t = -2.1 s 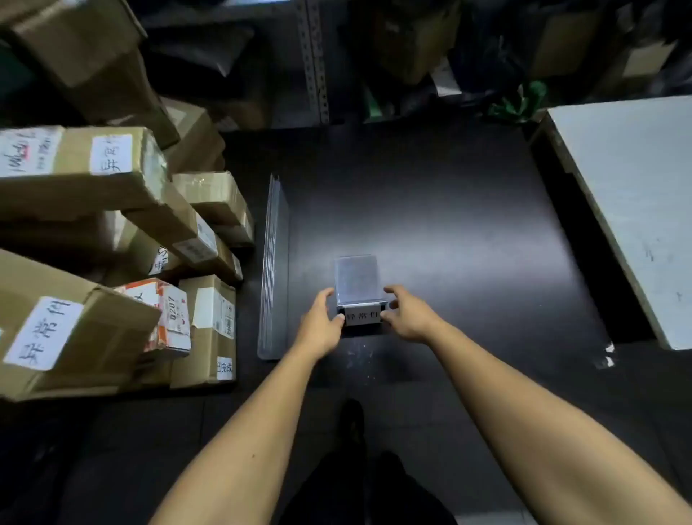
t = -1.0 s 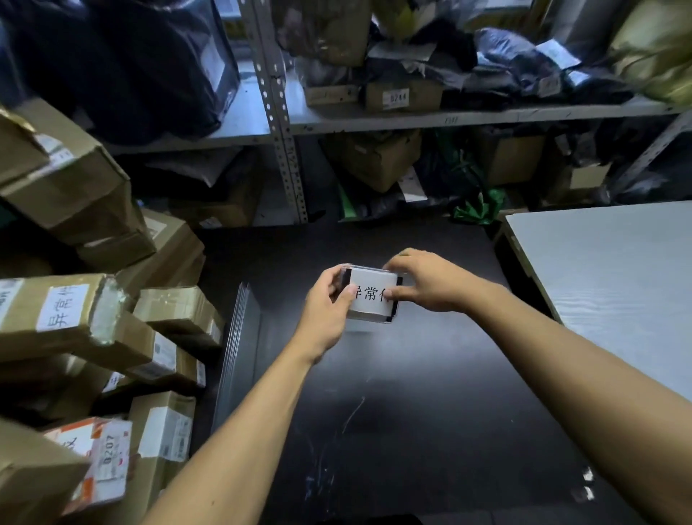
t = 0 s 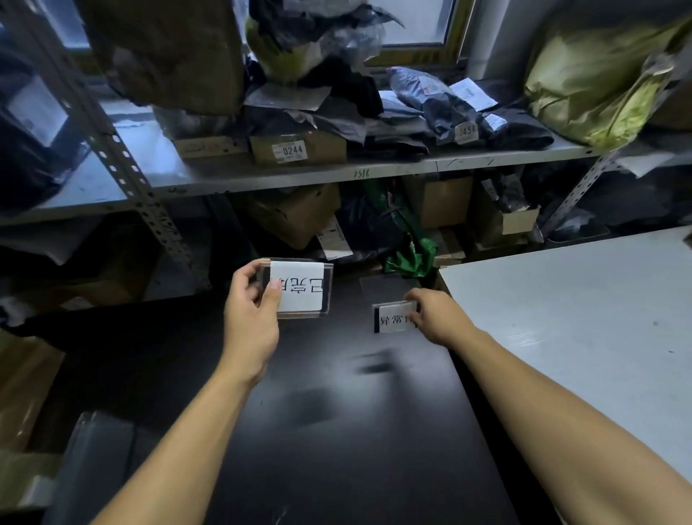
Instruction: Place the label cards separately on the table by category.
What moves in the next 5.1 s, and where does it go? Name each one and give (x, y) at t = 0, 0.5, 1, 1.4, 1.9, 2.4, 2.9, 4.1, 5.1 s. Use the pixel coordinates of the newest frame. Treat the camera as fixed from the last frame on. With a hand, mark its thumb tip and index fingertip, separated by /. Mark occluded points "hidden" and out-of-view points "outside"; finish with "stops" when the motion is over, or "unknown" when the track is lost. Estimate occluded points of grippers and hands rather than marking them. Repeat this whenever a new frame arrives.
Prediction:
label card 已完成: (296, 287) (328, 264) (321, 276) (288, 317) (212, 291) (165, 325) (171, 348) (328, 304) (332, 325)
label card 处理中: hidden hidden hidden hidden (176, 404) (130, 494) outside (219, 274) (241, 281)
left hand: (276, 278)/(270, 261) (308, 259)/(301, 244) (297, 272)/(293, 254) (259, 308)/(247, 279) (154, 380)/(116, 344) (113, 454)/(57, 393) (108, 488)/(7, 408) (204, 269)/(192, 244) (228, 276)/(220, 252)
right hand: (408, 312)/(406, 297) (413, 312)/(409, 304) (389, 242)/(377, 231) (281, 314)/(271, 282) (210, 291)/(226, 252) (156, 349)/(208, 277) (177, 370)/(219, 339) (340, 308)/(340, 307) (350, 324)/(348, 326)

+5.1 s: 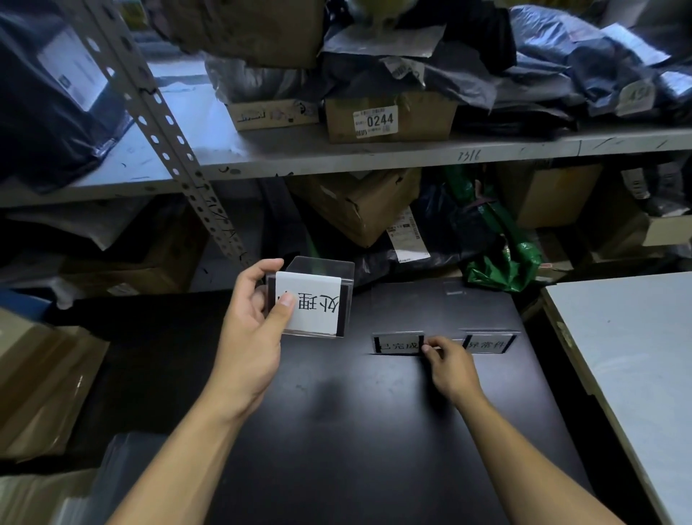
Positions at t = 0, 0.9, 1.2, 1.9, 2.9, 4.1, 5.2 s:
label card 处理中: (308, 303) (306, 309) (306, 316) (178, 430) outside (228, 359) (308, 354)
label card 待处理: hidden hidden hidden hidden hidden (155, 447) (155, 376)
left hand: (291, 294)/(283, 261) (291, 298)/(282, 268) (289, 309)/(279, 274) (161, 401)/(93, 348) unknown
right hand: (426, 347)/(422, 349) (386, 343)/(405, 337) (386, 343)/(406, 336) (159, 417)/(167, 317) outside/(88, 498) (269, 364)/(278, 365) (326, 354)/(330, 354)

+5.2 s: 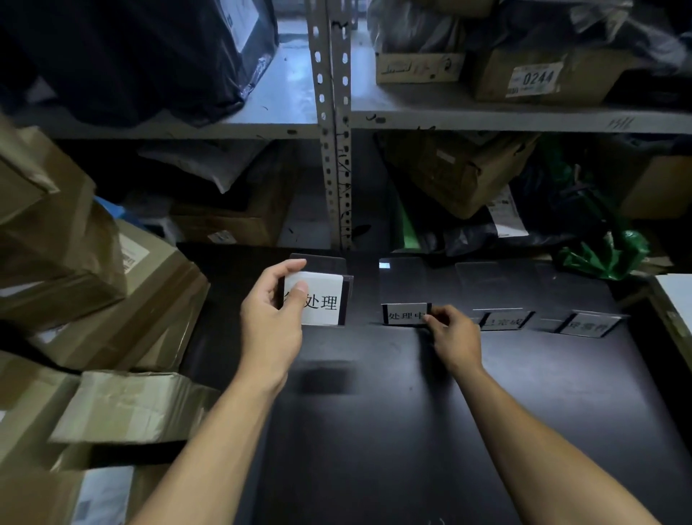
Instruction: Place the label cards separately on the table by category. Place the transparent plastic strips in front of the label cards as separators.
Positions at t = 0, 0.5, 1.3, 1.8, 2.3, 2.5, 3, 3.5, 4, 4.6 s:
label card 待处理: (315, 299) (312, 295) (306, 302) (302, 304) stops
transparent plastic strip: hidden hidden hidden hidden hidden hidden hidden outside outside (240, 485)
left hand: (302, 283)/(306, 261) (294, 281)/(280, 247) (279, 306)/(280, 278) (277, 315)/(278, 291) (277, 320)/(269, 290) (277, 297)/(267, 270) (240, 396)/(237, 362) outside/(192, 524) outside outside/(238, 453)
right hand: (425, 315)/(427, 316) (435, 291)/(432, 275) (330, 293)/(324, 288) (326, 298)/(326, 295) (334, 306)/(338, 292) (344, 303)/(348, 290) (290, 379)/(285, 361) outside outside (267, 425)/(260, 421)

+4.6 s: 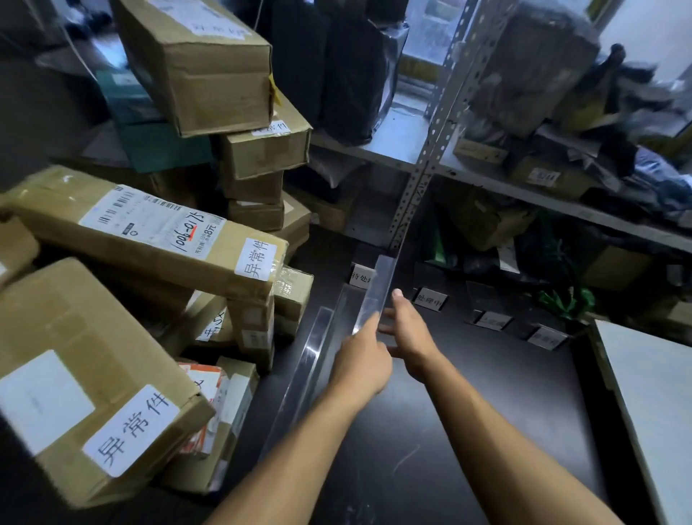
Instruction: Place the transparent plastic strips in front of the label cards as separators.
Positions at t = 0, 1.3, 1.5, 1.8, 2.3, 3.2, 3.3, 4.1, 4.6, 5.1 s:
transparent plastic strip: (368, 320) (395, 346) (396, 347) (395, 340) stops
transparent plastic strip: hidden hidden hidden hidden (317, 371) (327, 334) (334, 328) (374, 430) (376, 432) (378, 434)
left hand: (373, 334)/(374, 303) (413, 356)/(407, 330) (410, 351)/(403, 323) (381, 333)/(381, 315) (319, 377)/(310, 350) (309, 375)/(314, 337) (318, 374)/(322, 336) (386, 470)/(394, 422) (389, 479)/(398, 432) (401, 477)/(398, 434)
right hand: (392, 292)/(378, 298) (407, 315)/(413, 318) (411, 313)/(419, 315) (412, 311)/(422, 304) (332, 356)/(336, 343) (329, 375)/(333, 357) (343, 354)/(347, 338) (392, 434)/(383, 438) (392, 436)/(385, 437) (395, 434)/(389, 436)

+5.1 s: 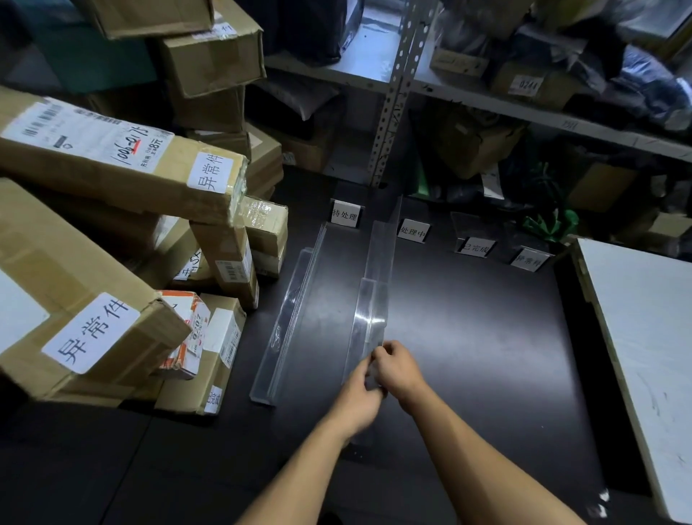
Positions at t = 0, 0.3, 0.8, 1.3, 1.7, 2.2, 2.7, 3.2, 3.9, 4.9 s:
transparent plastic strip: hidden hidden hidden (290, 315) (290, 286) (381, 205) (460, 260) (449, 287) (448, 291) (448, 294)
left hand: (384, 387)/(381, 352) (380, 382)/(374, 347) (301, 309)/(290, 281) (290, 334)/(298, 314) (280, 296)/(285, 264) (391, 228)/(394, 190) (485, 273)/(488, 240) (475, 299)/(475, 270) (475, 298)/(463, 275) (297, 324)/(298, 313)
right hand: (378, 351)/(372, 355) (378, 351)/(375, 354) (312, 300)/(321, 287) (287, 297)/(305, 285) (298, 280)/(299, 287) (405, 170)/(397, 168) (485, 230)/(479, 223) (468, 262)/(462, 256) (472, 267)/(471, 264) (289, 314)/(300, 302)

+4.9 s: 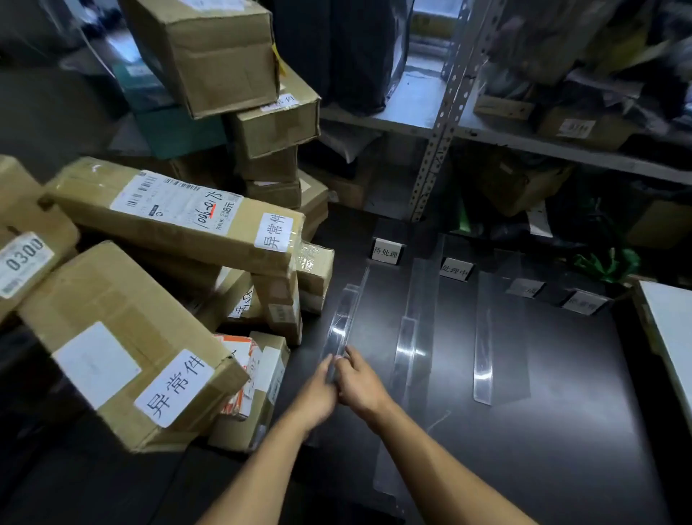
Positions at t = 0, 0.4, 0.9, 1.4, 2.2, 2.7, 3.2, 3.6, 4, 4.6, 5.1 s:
transparent plastic strip: (336, 357) (338, 345) (384, 286) (494, 392) (490, 453) (487, 454) (484, 436) stops
transparent plastic strip: hidden hidden hidden hidden hidden hidden hidden hidden (337, 352) (337, 331) (410, 268)
left hand: (341, 368)/(342, 355) (325, 361)/(328, 336) (383, 322)/(383, 284) (542, 448)/(535, 399) (535, 510)/(527, 461) (539, 515)/(531, 466) (534, 462)/(523, 412) (400, 355)/(393, 326) (345, 378)/(341, 342) (332, 337)/(335, 307) (412, 290)/(415, 255)
right hand: (335, 357)/(344, 343) (333, 357)/(336, 346) (392, 284)/(398, 266) (528, 398)/(511, 368) (528, 460)/(512, 431) (525, 467)/(519, 437) (532, 421)/(533, 399) (427, 348)/(429, 328) (341, 353)/(354, 333) (338, 336)/(344, 331) (420, 257)/(417, 248)

